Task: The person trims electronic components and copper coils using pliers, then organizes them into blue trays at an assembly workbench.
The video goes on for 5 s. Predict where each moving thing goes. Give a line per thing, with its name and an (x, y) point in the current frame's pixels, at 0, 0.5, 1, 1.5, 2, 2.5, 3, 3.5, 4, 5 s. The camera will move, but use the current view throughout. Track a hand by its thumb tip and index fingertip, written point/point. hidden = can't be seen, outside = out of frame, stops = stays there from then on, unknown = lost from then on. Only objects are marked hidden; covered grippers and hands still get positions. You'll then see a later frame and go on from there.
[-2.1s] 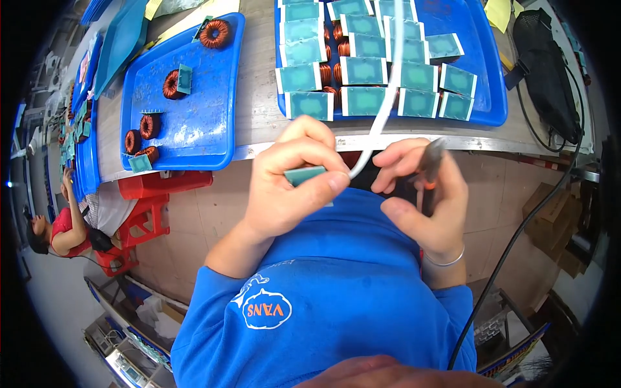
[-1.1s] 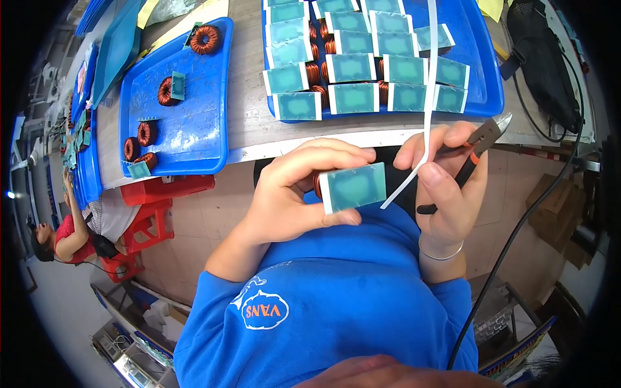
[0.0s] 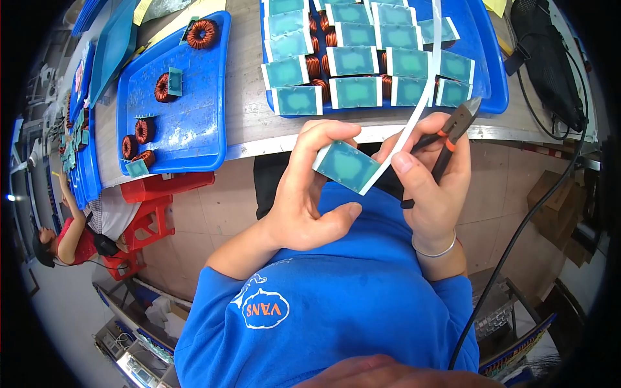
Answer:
pliers with black and orange handles: (447, 138) (449, 140) (425, 144) (374, 186) (389, 175) (515, 164) (507, 152) (387, 170) (467, 175) (469, 155)
long white tape strip: (428, 92) (431, 94) (411, 95) (404, 86) (429, 77) (468, 43) (469, 40) (354, 43) (496, 66) (481, 62)
copper coil on green board: (347, 167) (347, 168) (324, 168) (294, 169) (305, 169) outside (438, 16) (433, 11) stops
copper coil on green board: (200, 34) (200, 34) (200, 34) (200, 34) (200, 34) (200, 34) (200, 34) (200, 34) (200, 34) (294, 162)
left hand: (351, 210)/(355, 127) (359, 204)/(357, 132) (339, 204)/(315, 114) (324, 182)/(310, 144) (329, 180)/(319, 144) outside (421, 7)/(431, 0) (345, 140)/(358, 139) (293, 105)/(298, 83) (317, 197)/(300, 95)
right hand: (396, 155)/(419, 122) (396, 157)/(420, 124) (391, 155)/(410, 119) (374, 196)/(360, 166) (389, 180)/(383, 148) (487, 163)/(508, 134) (475, 154)/(495, 124) (385, 178)/(380, 154) (406, 175)/(435, 157) (416, 162)/(445, 139)

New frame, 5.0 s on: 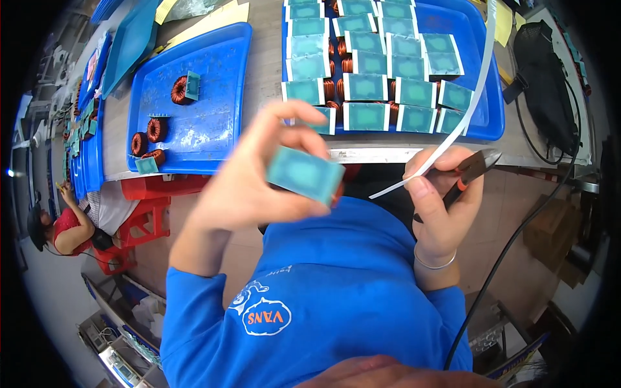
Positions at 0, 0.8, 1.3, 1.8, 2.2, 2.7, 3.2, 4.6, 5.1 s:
pliers with black and orange handles: (462, 178) (455, 172) (451, 172) (450, 177) (440, 175) (386, 203) (380, 202) (480, 159) (471, 152)
long white tape strip: (477, 95) (451, 117) (449, 119) (446, 121) (435, 121) (413, 115) (421, 113) (490, 101) (464, 104)
copper coil on green board: (306, 176) (362, 181) (361, 180) (358, 185) (355, 186) (313, 172) (317, 177) (362, 203) (348, 180)
left hand: (325, 208)/(315, 115) (372, 231)/(367, 138) (356, 218)/(355, 136) (364, 221)/(359, 144) (358, 218)/(357, 149) (338, 192)/(320, 141) (341, 196)/(325, 150) (374, 232)/(383, 159) (357, 218)/(352, 137)
right hand: (415, 182)/(441, 163) (412, 186)/(429, 158) (403, 183)/(425, 157) (402, 186)/(425, 161) (396, 185)/(417, 155) (382, 212)/(374, 185) (378, 210)/(368, 181) (428, 167)/(452, 144) (426, 169)/(444, 136)

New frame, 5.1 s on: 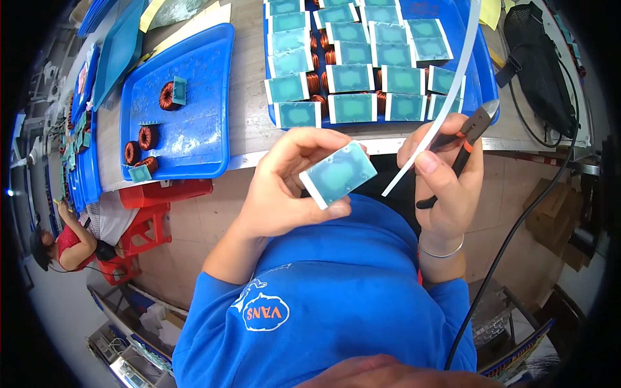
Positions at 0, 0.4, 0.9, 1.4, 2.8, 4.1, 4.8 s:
pliers with black and orange handles: (466, 139) (447, 138) (439, 145) (438, 154) (423, 156) (375, 194) (444, 166)
long white tape strip: (455, 89) (432, 93) (427, 98) (428, 100) (395, 103) (371, 96) (542, 89)
copper coil on green board: (338, 175) (342, 163) (336, 172) (341, 174) (332, 179) (306, 181) (314, 154)
left hand: (350, 213)/(341, 130) (336, 184)/(335, 113) (335, 214)/(344, 133) (339, 214)/(347, 135) (341, 212)/(342, 146) (329, 188)/(325, 164) (323, 185)/(328, 114)
right hand: (419, 159)/(437, 124) (403, 156)/(418, 124) (397, 168)/(407, 133) (386, 169)/(408, 139) (382, 172)/(400, 138) (374, 204)/(362, 177) (417, 180)/(418, 146)

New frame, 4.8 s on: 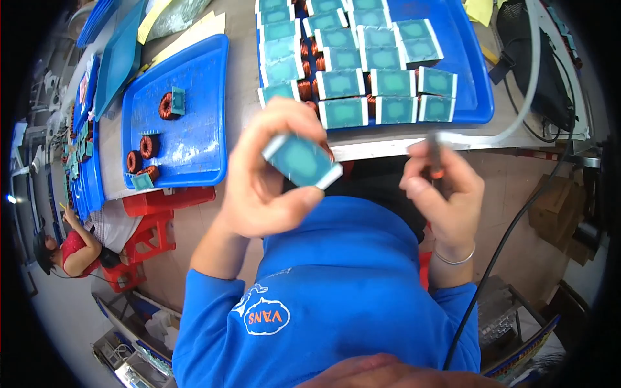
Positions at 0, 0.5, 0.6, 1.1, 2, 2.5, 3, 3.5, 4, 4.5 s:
pliers with black and orange handles: (436, 167) (468, 162) (465, 163) (444, 159) (407, 180) (402, 172) (369, 189) (422, 171) (428, 166) (422, 175)
long white tape strip: (533, 82) (401, 35) (396, 36) (415, 37) (330, 80) (422, 58) (411, 74) (418, 82) (448, 100) (438, 108)
copper coil on green board: (302, 161) outside outside (409, 5) (409, 18) stops
copper coil on green board: (172, 104) (172, 104) (172, 104) (172, 104) (172, 104) (172, 104) (170, 107) (264, 179) (328, 178) (327, 179)
left hand: (314, 190)/(315, 121) outside (413, 2)/outside (413, 32)/(424, 17) (322, 166)/(303, 131) (329, 182)/(319, 143) (178, 114)/(173, 86) (309, 204)/(280, 127) (341, 209)/(336, 138) unknown
right hand: (410, 183)/(409, 148) (439, 173)/(446, 137) (438, 173)/(444, 137) (417, 176)/(417, 137) (358, 208)/(367, 156) (367, 168)/(378, 147) (351, 202)/(349, 186) (379, 191)/(389, 149) (388, 182)/(397, 143) (376, 187)/(389, 153)

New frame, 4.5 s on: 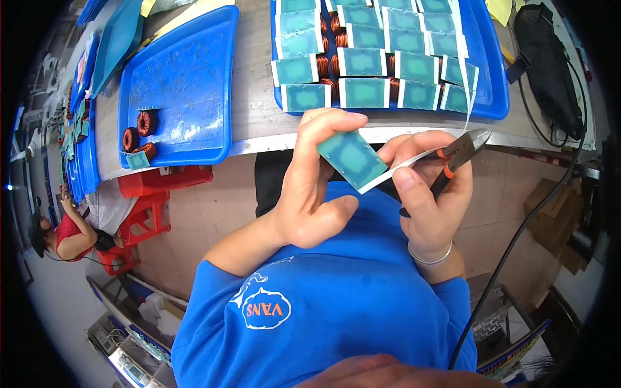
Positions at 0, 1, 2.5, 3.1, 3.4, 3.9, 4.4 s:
pliers with black and orange handles: (447, 163) (444, 155) (375, 183) (382, 187) (399, 187) (399, 190) (376, 195)
long white tape strip: (468, 95) (453, 95) (415, 79) (405, 72) (363, 53) (385, 24) (429, 58)
copper coil on green board: (351, 159) (349, 162) (307, 156) (300, 155) (283, 124) (276, 117) (312, 180)
right hand: (398, 172)/(414, 136) (397, 167)/(426, 113) (372, 193)/(362, 163) (371, 199)/(364, 169) (378, 199)/(375, 171) (378, 203)/(374, 172) (373, 206)/(364, 182)

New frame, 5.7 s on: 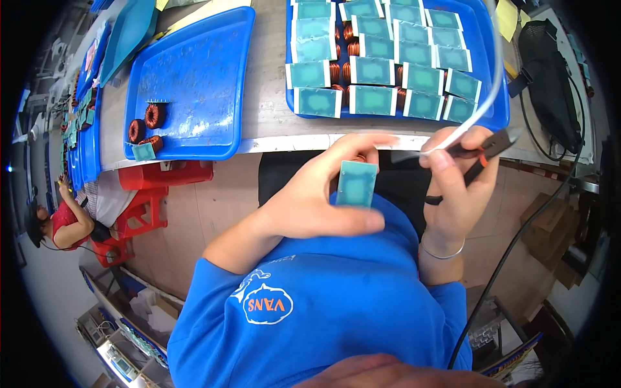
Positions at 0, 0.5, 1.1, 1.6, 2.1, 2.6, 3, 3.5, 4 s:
pliers with black and orange handles: (480, 155) (479, 163) (460, 149) (451, 157) (449, 164) (443, 159) (441, 161) (388, 193) (384, 191)
long white tape strip: (497, 82) (480, 101) (453, 102) (449, 101) (448, 103) (449, 103) (450, 107) (413, 99) (413, 97)
copper coil on green board: (356, 184) (355, 186) (357, 157) (354, 165) (353, 169) (352, 172) (352, 171) (314, 162) (318, 172)
left hand: (374, 220)/(385, 143) (367, 222)/(368, 147) (351, 175)/(347, 105) (348, 208)/(359, 124) (361, 208)/(360, 131) (360, 208)/(362, 141) (358, 207)/(362, 139) (337, 182)/(321, 136) (340, 183)/(331, 152)
right hand: (435, 156)/(463, 136) (442, 173)/(463, 145) (425, 169)/(435, 133) (403, 170)/(424, 140) (400, 175)/(425, 147) (397, 170)/(418, 144) (398, 167)/(418, 141) (386, 201)/(378, 174) (383, 200)/(372, 172)

